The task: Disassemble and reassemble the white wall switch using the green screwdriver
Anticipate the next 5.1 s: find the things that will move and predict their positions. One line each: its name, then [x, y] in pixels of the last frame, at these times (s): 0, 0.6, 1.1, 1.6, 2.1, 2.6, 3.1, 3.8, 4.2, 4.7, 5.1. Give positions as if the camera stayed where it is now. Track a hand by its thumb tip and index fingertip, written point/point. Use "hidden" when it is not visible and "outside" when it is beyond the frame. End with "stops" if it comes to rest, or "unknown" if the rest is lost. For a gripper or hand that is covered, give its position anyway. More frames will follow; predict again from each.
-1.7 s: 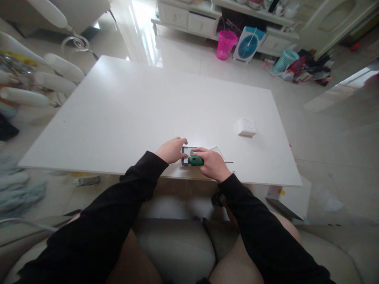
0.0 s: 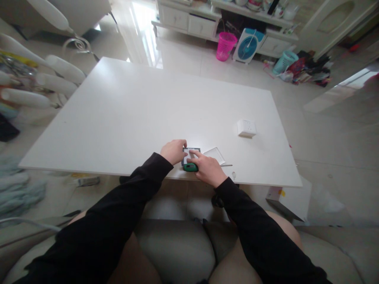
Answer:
green-handled screwdriver: [194, 167] [194, 170] [194, 170] [219, 146] [231, 147] [229, 147] [228, 145] [234, 154] stops
white square switch frame: [215, 155] [215, 155] [215, 155] [215, 155] [215, 155] [215, 155] [215, 155] [214, 155] [221, 145] [216, 146] [214, 144]
left hand: [185, 153]/[186, 149] [186, 154]/[186, 147] [186, 154]/[187, 148] [194, 165]/[195, 154] [188, 161]/[194, 160] [188, 161]/[194, 160] [189, 162]/[195, 159] [190, 160]/[196, 155] [189, 159]/[197, 145] [201, 145]/[199, 146] [198, 143]/[196, 144]
right hand: [197, 169]/[187, 163] [197, 170]/[187, 161] [197, 171]/[187, 161] [218, 150]/[215, 144] [231, 152]/[232, 147] [228, 150]/[231, 146] [225, 150]/[226, 144] [214, 162]/[213, 166] [218, 142]/[218, 143] [218, 140]/[219, 136] [218, 143]/[216, 135]

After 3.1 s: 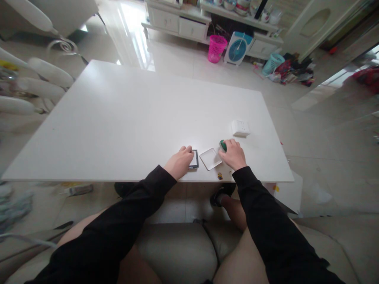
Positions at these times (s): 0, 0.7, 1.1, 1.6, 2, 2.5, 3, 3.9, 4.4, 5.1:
green-handled screwdriver: [224, 146] [231, 154] stops
white square switch frame: [211, 159] [210, 157] [214, 147] [209, 149] [207, 148] [204, 146] [201, 142] [192, 155] stops
left hand: [186, 164]/[192, 161] [188, 162]/[193, 157] [186, 161]/[194, 147] [197, 147]/[196, 148] [194, 145]/[193, 146] [194, 142]/[191, 140] [205, 159]/[196, 128] [186, 165]/[196, 146] [184, 164]/[192, 145] [186, 169]/[190, 155]
right hand: [221, 150]/[222, 145] [211, 163]/[210, 166] [214, 143]/[214, 144] [214, 141]/[215, 137] [214, 144]/[211, 136] [210, 143]/[213, 142] [204, 149]/[209, 147] [200, 165]/[192, 148] [199, 164]/[191, 147] [197, 169]/[192, 150]

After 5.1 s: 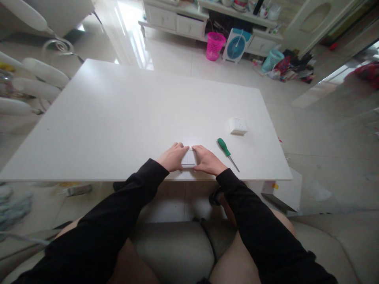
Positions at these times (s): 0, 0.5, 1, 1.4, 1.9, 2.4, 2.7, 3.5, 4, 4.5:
white wall switch body: [188, 158] [188, 158] [188, 158] [188, 158] [188, 158] [188, 158] [186, 159] [190, 145] [236, 137] [240, 144]
white square switch frame: [188, 157] [188, 158] [187, 158] [187, 158] [186, 158] [186, 158] [186, 158] [192, 144] [235, 137] [240, 145]
left hand: [183, 168]/[187, 154] [183, 171]/[188, 152] [179, 171]/[181, 156] [180, 171]/[182, 156] [173, 172]/[181, 146] [173, 157]/[181, 153] [174, 156]/[182, 145] [194, 141]/[183, 140] [201, 149]/[199, 141] [196, 150]/[197, 145]
right hand: [194, 168]/[189, 149] [194, 168]/[188, 150] [193, 168]/[189, 150] [194, 168]/[189, 151] [193, 170]/[189, 147] [193, 167]/[187, 154] [192, 168]/[187, 153] [188, 153]/[196, 132] [226, 142]/[238, 131] [235, 147]/[245, 140]

